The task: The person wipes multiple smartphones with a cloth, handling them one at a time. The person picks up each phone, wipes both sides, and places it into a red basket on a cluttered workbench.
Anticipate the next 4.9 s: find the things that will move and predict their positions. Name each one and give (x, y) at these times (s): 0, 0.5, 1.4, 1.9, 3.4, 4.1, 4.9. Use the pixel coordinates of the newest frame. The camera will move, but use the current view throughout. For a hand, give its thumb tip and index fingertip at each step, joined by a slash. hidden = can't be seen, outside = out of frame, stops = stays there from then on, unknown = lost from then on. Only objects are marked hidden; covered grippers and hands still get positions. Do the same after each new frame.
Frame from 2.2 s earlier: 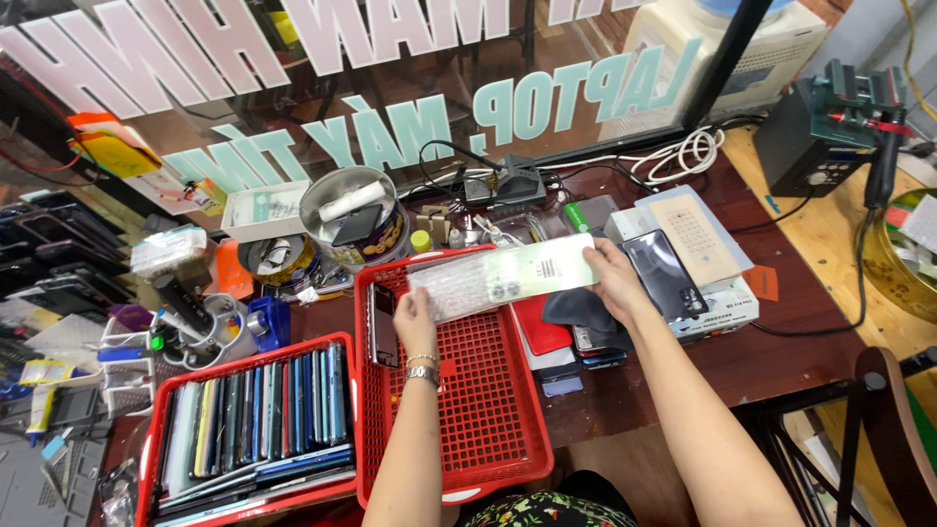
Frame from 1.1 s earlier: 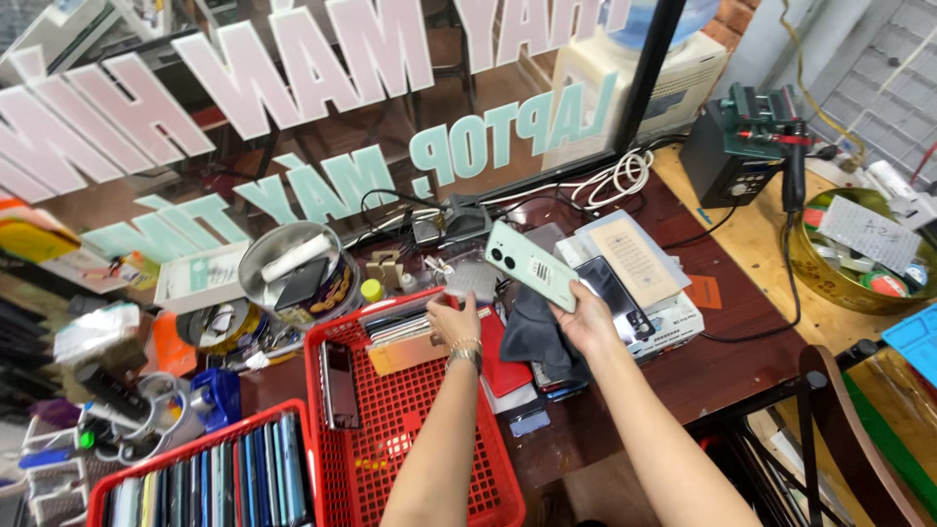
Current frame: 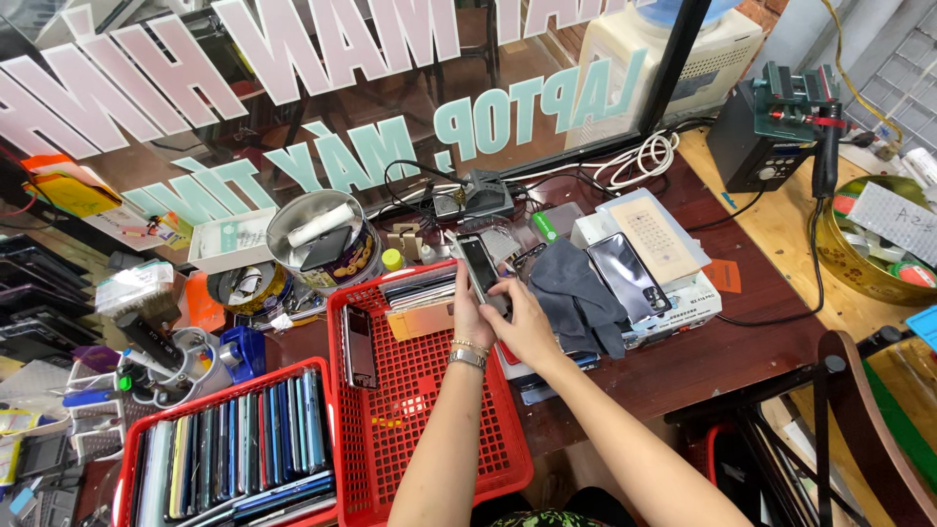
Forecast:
pale green phone back cover: (482, 274) (489, 293) (409, 322) (407, 320) (405, 324) (405, 324) hidden
red phone back cover: (507, 353) (507, 353) (507, 353) (507, 353) (480, 294) (471, 309) (429, 333)
gray cleaning cloth: (575, 294) (575, 294) (575, 294) (575, 294) (535, 300) (532, 295) (556, 301)
left hand: (457, 265)/(494, 266) (466, 289)/(469, 282) (389, 341)/(383, 327) (395, 336)/(375, 328) (444, 276)/(447, 260) (440, 283)/(439, 277) (386, 353)/(386, 331)
right hand: (482, 307)/(494, 287) (517, 292)/(505, 285) (441, 310)/(428, 302) (446, 310)/(437, 293) (548, 294)/(537, 261) (536, 316)/(531, 297) (453, 314)/(444, 311)

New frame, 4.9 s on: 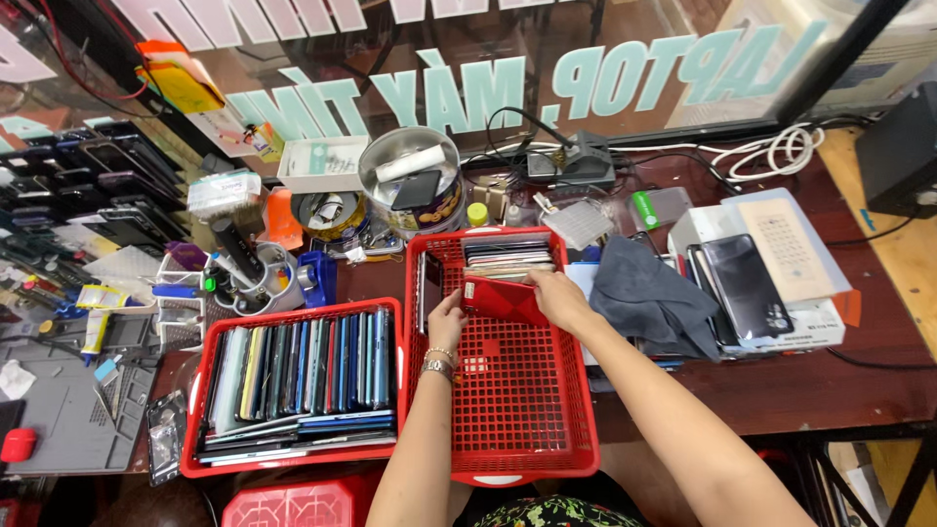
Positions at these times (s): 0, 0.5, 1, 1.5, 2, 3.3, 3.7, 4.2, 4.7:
gray cleaning cloth: (649, 297) (649, 297) (649, 297) (631, 285) (751, 269) (708, 263) (728, 274) stops
translucent sleeve with handwriting: (581, 283) (581, 283) (581, 283) (581, 283) (581, 283) (581, 283) (585, 294) (584, 314) (578, 319)
blue phone back cover: hidden hidden hidden hidden hidden hidden (603, 245) (612, 260) (613, 261)
left hand: (455, 311)/(458, 288) (458, 303)/(460, 289) (460, 295)/(449, 280) (557, 274)/(560, 267) (616, 289)/(606, 264) (574, 272)/(565, 272) (576, 259)/(577, 260) (612, 302)/(608, 300) (610, 311)/(601, 304)
right hand: (537, 288)/(527, 282) (522, 285)/(518, 272) (550, 262)/(556, 248) (643, 293)/(642, 267) (778, 264)/(774, 247) (663, 284)/(681, 253) (612, 287)/(612, 271) (632, 273)/(632, 266) (630, 277)/(633, 271)

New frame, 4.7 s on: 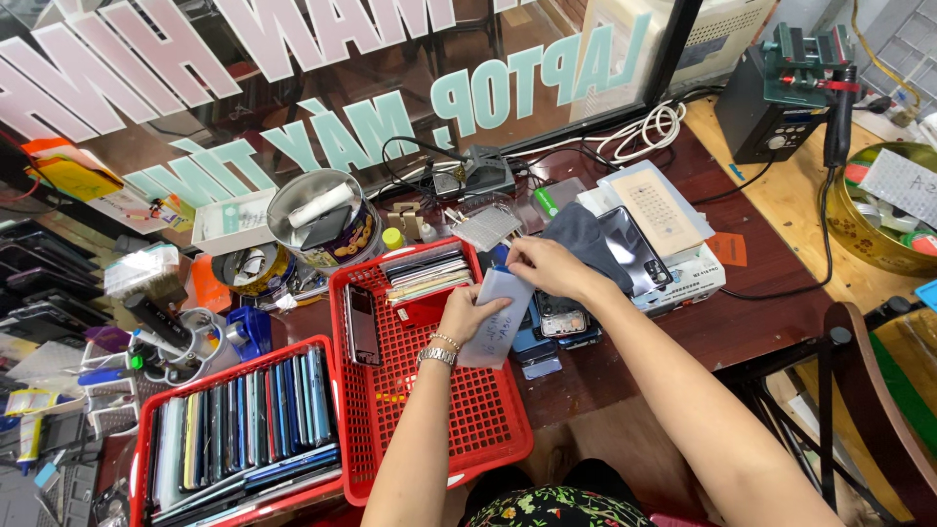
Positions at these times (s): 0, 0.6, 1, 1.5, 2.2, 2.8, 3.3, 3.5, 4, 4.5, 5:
translucent sleeve with handwriting: (495, 318) (493, 337) (477, 357) (488, 333) (484, 333) (491, 333) (495, 306) (483, 300) (478, 309) (480, 317) (467, 332)
blue phone back cover: (499, 258) (502, 259) (534, 224) (544, 248) (520, 258) (484, 272) (501, 253) (513, 240) (506, 199) (482, 220) (448, 258)
teal phone back cover: hidden hidden (498, 231) (481, 276) (473, 273) (460, 277) (480, 264) hidden hidden hidden hidden
left hand: (508, 304)/(502, 299) (497, 305)/(501, 305) (482, 327)/(486, 328) (465, 292)/(471, 281) (458, 287)/(467, 277) (464, 284)/(472, 277) (455, 271)/(472, 279) (454, 272)/(466, 280) (465, 282)/(471, 283) (447, 282)/(462, 283) (425, 292)/(443, 290)
right hand: (512, 269)/(515, 262) (513, 260)/(507, 255) (551, 209)/(546, 202) (557, 226)/(550, 217) (527, 231)/(518, 221) (490, 246)/(489, 228) (513, 226)/(509, 218) (526, 217)/(525, 205) (531, 180)/(535, 167) (490, 206)/(490, 197) (452, 246)/(445, 208)

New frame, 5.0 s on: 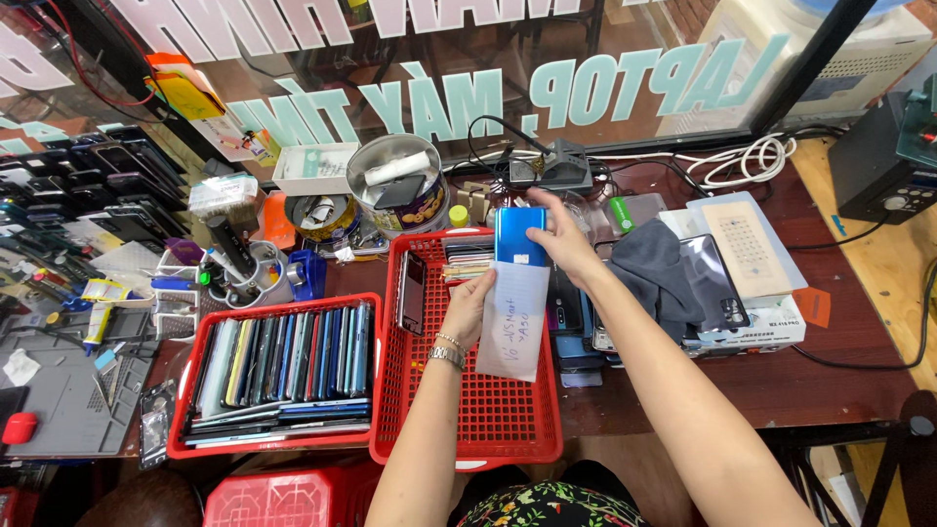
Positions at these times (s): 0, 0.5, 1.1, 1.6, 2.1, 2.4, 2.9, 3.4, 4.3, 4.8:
gray cleaning cloth: (651, 278) (651, 278) (651, 278) (651, 278) (645, 271) (665, 263) (695, 279) (702, 267) (687, 271) (687, 271)
translucent sleeve with handwriting: (514, 322) (467, 312) (414, 282) (415, 274) (413, 288) stops
blue phone back cover: (521, 246) (465, 307) hidden hidden hidden hidden hidden hidden hidden hidden
dark-edged phone frame: (613, 330) (613, 330) (613, 330) (613, 330) (613, 330) (613, 330) (628, 301) (592, 260) (399, 381) (395, 376)
left hand: (489, 273)/(506, 275) (427, 276)/(443, 275) (408, 290)/(404, 286) (408, 274)/(405, 251) (570, 285)/(568, 277) (596, 297)/(591, 284) (650, 318)/(604, 269) (586, 267)/(599, 259) (392, 329)/(386, 330) (395, 347)/(380, 341)
right hand: (529, 235)/(531, 195) (489, 278)/(490, 262) (415, 323)/(416, 297) (417, 314)/(415, 302) (610, 294)/(631, 240) (690, 262)/(699, 246) (723, 271)/(727, 256) (643, 272)/(653, 251) (393, 395)/(405, 401) (393, 382)/(399, 388)

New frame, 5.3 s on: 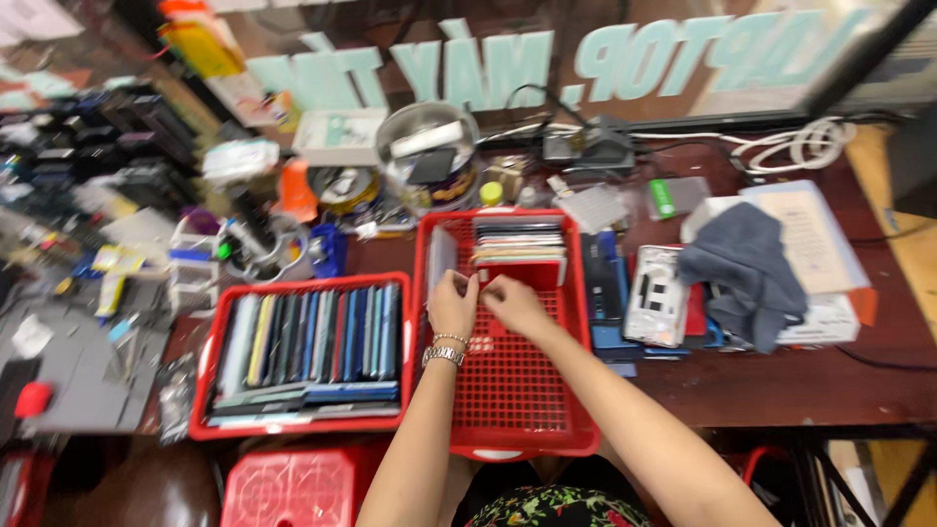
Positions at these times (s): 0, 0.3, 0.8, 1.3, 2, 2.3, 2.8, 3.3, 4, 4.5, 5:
gray cleaning cloth: (744, 269) (744, 269) (756, 262) (773, 248) (665, 242) (658, 246) (579, 296) (667, 287) stops
silver-white phone frame: (657, 296) (657, 296) (667, 290) (653, 266) (647, 302) (639, 276) (531, 251) (524, 308) (451, 363) (431, 336) (434, 360)
left hand: (476, 276)/(466, 285) (603, 278)/(592, 273) (673, 307)/(630, 257) (672, 280)/(631, 251) (650, 262)/(659, 267) (640, 250)/(628, 237) (521, 240)/(559, 241) (521, 285)/(524, 275) (454, 348)/(449, 333) (427, 343)/(428, 335) (413, 329)/(410, 325)
right hand: (482, 295)/(486, 291) (643, 260)/(649, 253) (713, 277)/(716, 263) (797, 251)/(808, 223) (695, 258)/(700, 227) (683, 242)/(664, 241) (607, 304)/(594, 276) (568, 296)/(572, 276) (434, 375)/(441, 357) (425, 389)/(421, 367) (427, 375)/(435, 370)

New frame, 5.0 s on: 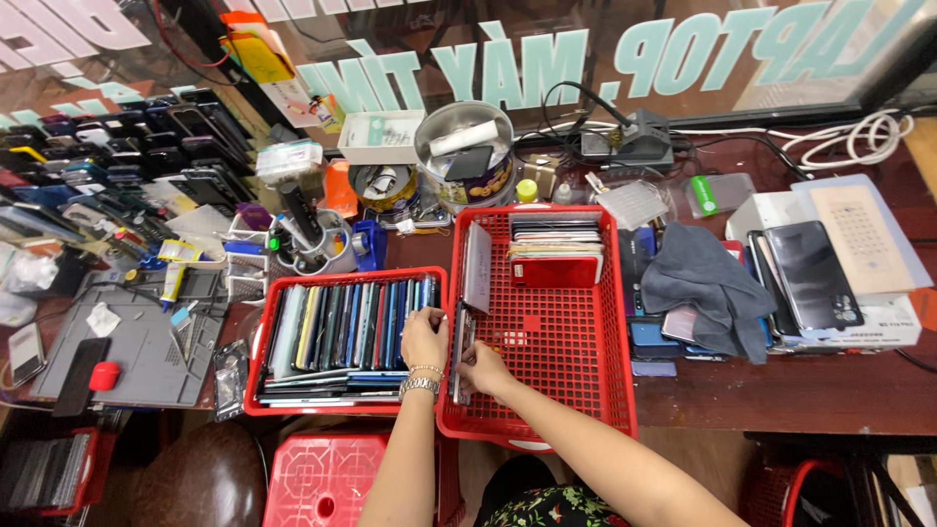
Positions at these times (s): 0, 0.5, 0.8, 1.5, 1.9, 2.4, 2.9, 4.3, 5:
gray cleaning cloth: (706, 284) (706, 284) (697, 283) (796, 281) (726, 282) (719, 276) (724, 286) stops
lilac phone back cover: (679, 324) (679, 324) (679, 324) (696, 291) (673, 246) (660, 258) (662, 233) (581, 278) (556, 275)
light blue cover with handwriting: hidden hidden hidden hidden hidden hidden hidden (515, 263) (469, 267)
left hand: (444, 320)/(441, 317) (489, 296)/(485, 292) (593, 282)/(590, 277) (715, 310)/(668, 276) (677, 270)/(686, 266) (652, 250)/(660, 241) (646, 242)/(655, 239) (517, 254)/(519, 247) (458, 261)/(457, 252)
right hand: (456, 367)/(463, 363) (499, 298)/(510, 297) (655, 283)/(677, 232) (830, 287)/(850, 253) (760, 298)/(782, 252) (717, 276)/(737, 247) (653, 269)/(685, 226) (583, 282)/(581, 271) (558, 261)/(561, 270)

